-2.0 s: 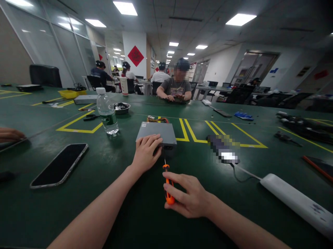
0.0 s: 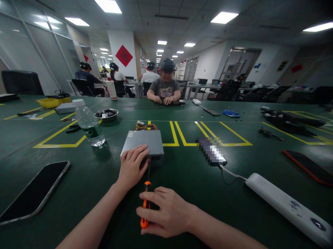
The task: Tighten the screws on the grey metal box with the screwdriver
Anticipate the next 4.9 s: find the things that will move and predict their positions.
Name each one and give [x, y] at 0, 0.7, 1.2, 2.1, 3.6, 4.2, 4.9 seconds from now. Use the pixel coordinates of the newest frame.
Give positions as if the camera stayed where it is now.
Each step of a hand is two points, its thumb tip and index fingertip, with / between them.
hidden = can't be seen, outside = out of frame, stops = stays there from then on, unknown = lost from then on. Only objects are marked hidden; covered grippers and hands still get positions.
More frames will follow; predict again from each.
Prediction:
orange and black screwdriver: [147, 196] [149, 191] [152, 188] [150, 194] stops
right hand: [141, 238]/[138, 212] [142, 221]/[138, 209] [143, 221]/[139, 211] [146, 234]/[144, 207] [143, 235]/[142, 208] [143, 238]/[145, 205] [144, 235]/[144, 209]

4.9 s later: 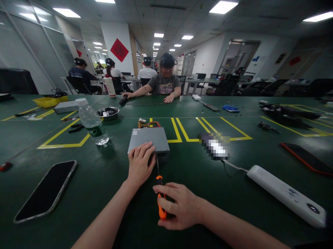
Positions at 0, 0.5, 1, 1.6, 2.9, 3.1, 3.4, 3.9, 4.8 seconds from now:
orange and black screwdriver: [160, 190] [171, 194] [178, 188] [176, 186] [170, 190] [173, 187] [173, 186] [173, 188] [177, 185]
right hand: [159, 226]/[156, 202] [173, 234]/[166, 208] [183, 217]/[174, 202] [179, 213]/[171, 199] [169, 218]/[167, 199] [173, 218]/[170, 197] [173, 216]/[169, 196] [172, 220]/[168, 200] [180, 222]/[172, 195]

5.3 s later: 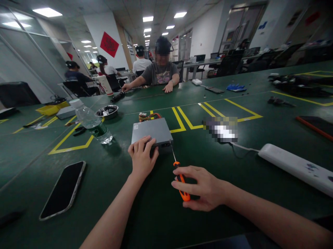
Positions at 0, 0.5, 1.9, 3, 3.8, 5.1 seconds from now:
orange and black screwdriver: [179, 174] [177, 176] [179, 175] [167, 180] stops
right hand: [186, 209]/[175, 187] [180, 205]/[174, 187] [183, 205]/[177, 186] [168, 217]/[167, 191] [169, 209]/[161, 194] [170, 209]/[163, 196]

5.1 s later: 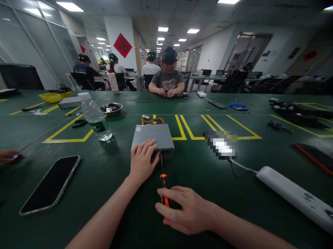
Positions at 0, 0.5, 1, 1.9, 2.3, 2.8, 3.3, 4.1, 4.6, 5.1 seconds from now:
orange and black screwdriver: [165, 190] [165, 189] [165, 188] [166, 189] [165, 189] [173, 189] [183, 184] [181, 186] [174, 188] [173, 188]
right hand: [166, 222]/[160, 206] [167, 221]/[160, 205] [167, 218]/[162, 203] [166, 223]/[163, 199] [167, 219]/[161, 202] [176, 220]/[174, 201] [185, 208]/[184, 195] [177, 217]/[181, 202] [174, 223]/[172, 204] [171, 222]/[171, 205]

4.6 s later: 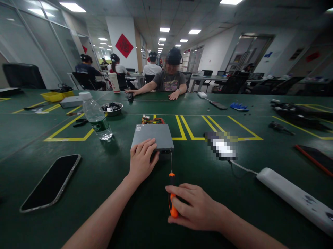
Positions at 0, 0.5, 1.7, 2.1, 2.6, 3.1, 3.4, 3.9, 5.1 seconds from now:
right hand: [172, 222]/[171, 204] [169, 221]/[169, 205] [175, 219]/[172, 199] [172, 220]/[167, 200] [176, 220]/[172, 200] [175, 217]/[172, 199] [174, 220]/[172, 199] [175, 216]/[170, 202] [176, 218]/[174, 202]

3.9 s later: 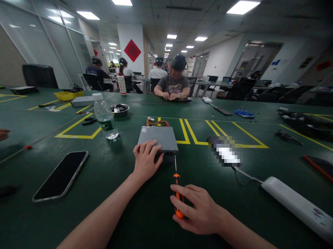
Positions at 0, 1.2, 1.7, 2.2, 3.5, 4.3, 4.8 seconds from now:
orange and black screwdriver: [177, 188] [180, 188] [178, 188] [182, 188] [172, 190] [168, 187] [173, 183]
right hand: [178, 216]/[174, 202] [179, 218]/[177, 203] [177, 211]/[173, 204] [176, 213]/[184, 206] [169, 216]/[170, 203] [168, 208]/[163, 207] [176, 203]/[168, 199]

